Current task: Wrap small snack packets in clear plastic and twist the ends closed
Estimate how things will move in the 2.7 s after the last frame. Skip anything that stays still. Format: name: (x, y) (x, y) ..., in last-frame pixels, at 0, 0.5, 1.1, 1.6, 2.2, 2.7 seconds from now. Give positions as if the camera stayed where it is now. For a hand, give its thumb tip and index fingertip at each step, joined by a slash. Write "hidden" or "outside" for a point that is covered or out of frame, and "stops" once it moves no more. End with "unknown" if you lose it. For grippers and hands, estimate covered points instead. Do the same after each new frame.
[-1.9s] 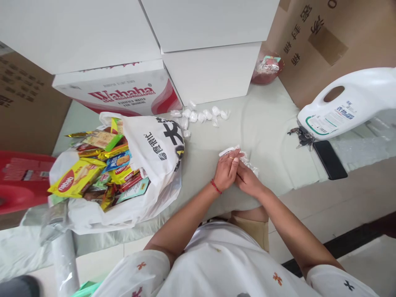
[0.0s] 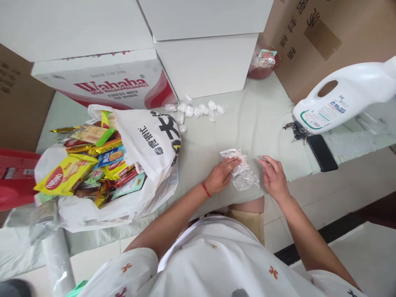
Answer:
small snack packet in clear plastic wrap: (239, 168) (239, 168) (232, 160) (232, 159) (231, 165) (228, 168)
left hand: (231, 172)/(244, 163) (229, 170)/(243, 164) (237, 165)/(234, 155) (224, 154)/(223, 148) (227, 151)/(225, 151) (221, 157)/(230, 164)
right hand: (264, 171)/(257, 160) (252, 177)/(245, 177) (237, 153)/(240, 159) (238, 154)/(241, 150) (240, 156)/(240, 159) (236, 160)/(238, 162)

